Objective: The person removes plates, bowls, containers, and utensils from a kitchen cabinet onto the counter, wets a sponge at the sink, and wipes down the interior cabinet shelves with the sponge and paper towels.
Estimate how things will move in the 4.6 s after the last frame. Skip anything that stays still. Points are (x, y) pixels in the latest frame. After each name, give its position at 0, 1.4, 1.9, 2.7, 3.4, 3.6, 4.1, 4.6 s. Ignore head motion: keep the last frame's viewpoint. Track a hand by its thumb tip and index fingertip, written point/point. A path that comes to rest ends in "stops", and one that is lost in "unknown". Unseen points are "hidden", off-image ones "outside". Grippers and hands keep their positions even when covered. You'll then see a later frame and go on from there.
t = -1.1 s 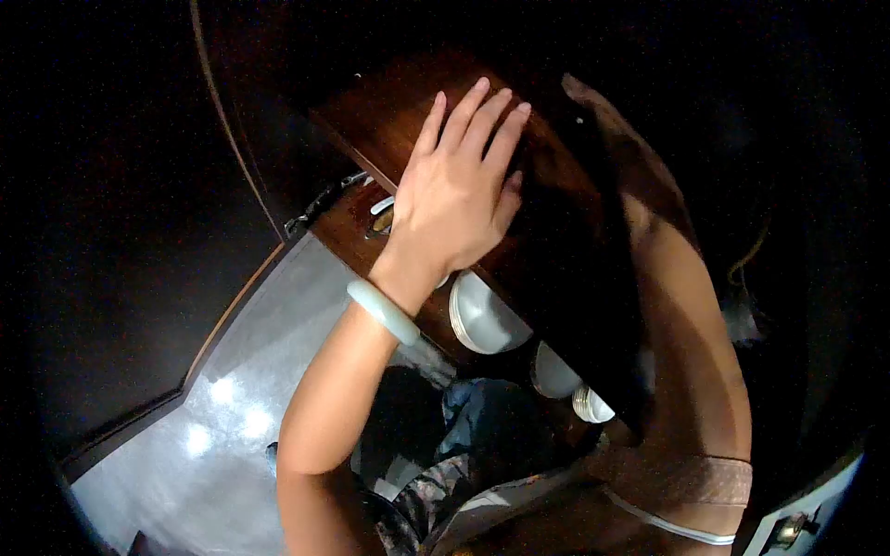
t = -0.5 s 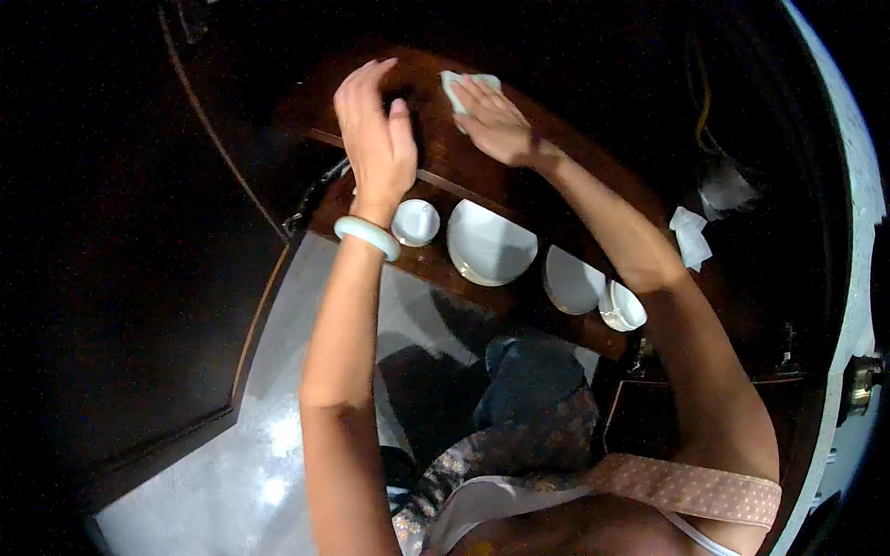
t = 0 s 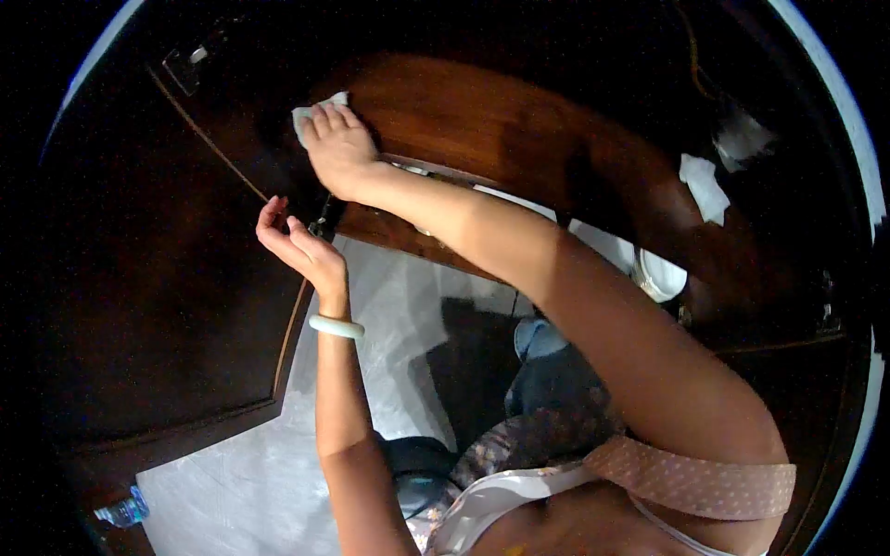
green sponge cloth: (318, 117) (687, 181) (553, 162) (572, 141) (665, 131) (530, 31) (629, 70) (593, 80)
white paper towel: (704, 188) (704, 188) (647, 180) (474, 177) (526, 173) (572, 178) (613, 194) (651, 181)
left hand: (292, 219)/(277, 201) (400, 179)/(392, 147) (484, 172)/(483, 149) (405, 160)/(391, 147) (472, 142)/(468, 127) (517, 160)/(518, 148) (563, 198)/(559, 193) (577, 185)/(563, 172)
right hand: (319, 146)/(308, 114) (690, 186)/(691, 166) (567, 167)/(562, 152) (558, 166)/(556, 160) (661, 138)/(661, 126) (531, 42)/(530, 25) (639, 85)/(636, 85) (702, 112)/(696, 107)

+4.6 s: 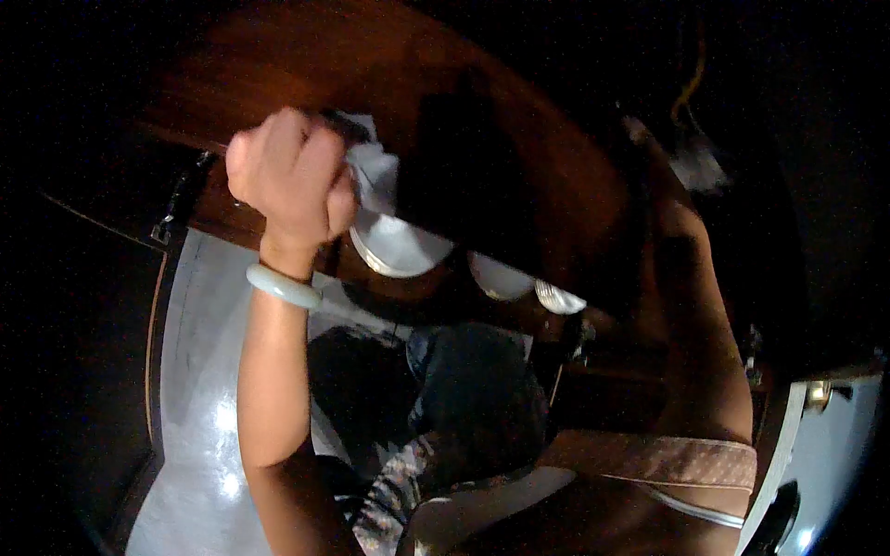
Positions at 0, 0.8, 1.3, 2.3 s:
green sponge cloth: (471, 45) (253, 109) (475, 210) hidden
white paper towel: (367, 167) (197, 271) (204, 318) hidden
left hand: (350, 164)/(332, 149) (149, 221)/(169, 198) (160, 316)/(170, 300) unknown
right hand: (603, 96)/(599, 90) (233, 149)/(221, 121) (479, 225)/(464, 204) unknown

